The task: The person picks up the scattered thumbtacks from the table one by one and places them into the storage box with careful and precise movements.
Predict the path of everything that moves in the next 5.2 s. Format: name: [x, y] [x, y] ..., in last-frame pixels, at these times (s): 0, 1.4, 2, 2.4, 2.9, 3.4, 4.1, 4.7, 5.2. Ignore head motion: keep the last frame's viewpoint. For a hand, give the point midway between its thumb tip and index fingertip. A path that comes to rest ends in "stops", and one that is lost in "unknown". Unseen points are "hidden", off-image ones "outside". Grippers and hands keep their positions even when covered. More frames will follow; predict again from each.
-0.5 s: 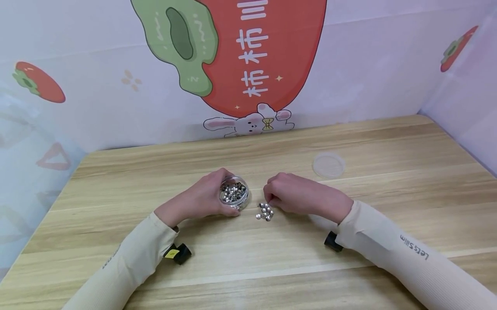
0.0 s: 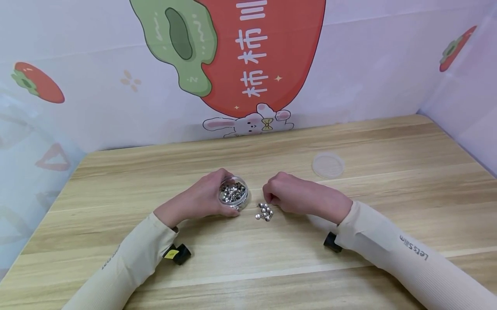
silver thumbtack: hidden hidden hidden [267, 209] [266, 209] [267, 209] [242, 182] hidden hidden

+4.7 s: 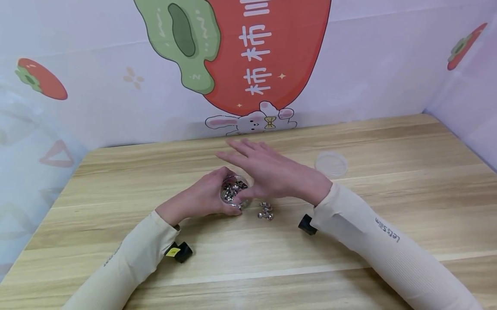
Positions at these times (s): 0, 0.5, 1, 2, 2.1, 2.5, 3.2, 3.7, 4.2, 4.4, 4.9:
silver thumbtack: [268, 205] hidden hidden [268, 207] [268, 207] [259, 190] hidden hidden hidden hidden hidden
right hand: [224, 180] [219, 184] [247, 192] [267, 210] [267, 209] [256, 193] [222, 184] [225, 185] [250, 183] [251, 189] [263, 208]

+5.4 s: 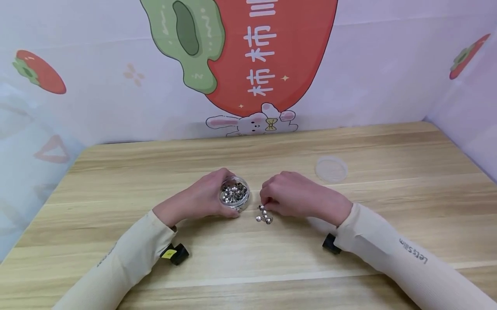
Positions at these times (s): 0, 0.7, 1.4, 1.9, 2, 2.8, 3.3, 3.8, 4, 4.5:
silver thumbtack: [263, 207] [233, 182] hidden hidden hidden hidden hidden hidden hidden hidden
silver thumbtack: [270, 219] [270, 219] [270, 219] [270, 219] [270, 219] [273, 219] [273, 219] [252, 190] [237, 186] hidden
right hand: [263, 208] [232, 186] [222, 183] [233, 189] [243, 190] [271, 223] [271, 225] [250, 195] [237, 192] [224, 186]

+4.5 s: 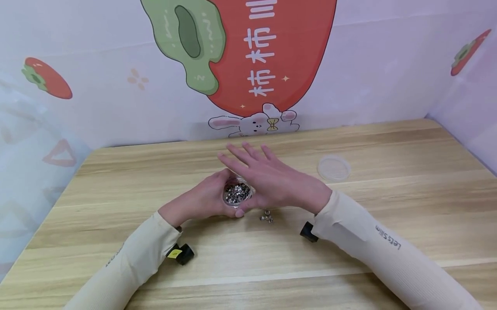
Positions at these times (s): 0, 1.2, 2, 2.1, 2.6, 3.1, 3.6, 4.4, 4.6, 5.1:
silver thumbtack: [271, 221] [270, 220] [266, 207] [259, 201] [238, 182] hidden hidden hidden hidden hidden
silver thumbtack: [267, 213] [267, 213] [267, 213] [267, 213] [267, 213] [267, 213] [266, 211] [263, 209] [264, 210] [256, 191]
right hand: [224, 185] [268, 224] [264, 210] [258, 206] [235, 186] [221, 184] [238, 187] [260, 210] [262, 213] [252, 195]

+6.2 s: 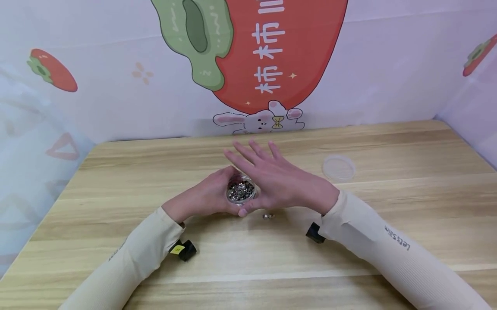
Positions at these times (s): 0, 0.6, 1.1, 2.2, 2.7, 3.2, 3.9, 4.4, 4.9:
silver thumbtack: [271, 216] [271, 216] [271, 215] [260, 194] hidden hidden hidden hidden hidden

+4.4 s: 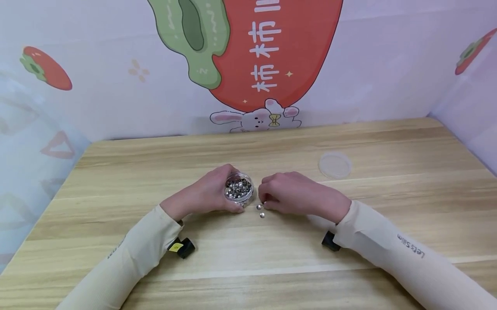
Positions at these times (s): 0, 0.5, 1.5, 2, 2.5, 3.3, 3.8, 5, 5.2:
silver thumbtack: [263, 203] [264, 203] [240, 174] hidden hidden hidden hidden hidden hidden
right hand: [261, 206] [263, 206] [235, 181] [229, 180] [237, 184] [258, 209] [258, 207] [230, 178] [232, 180]

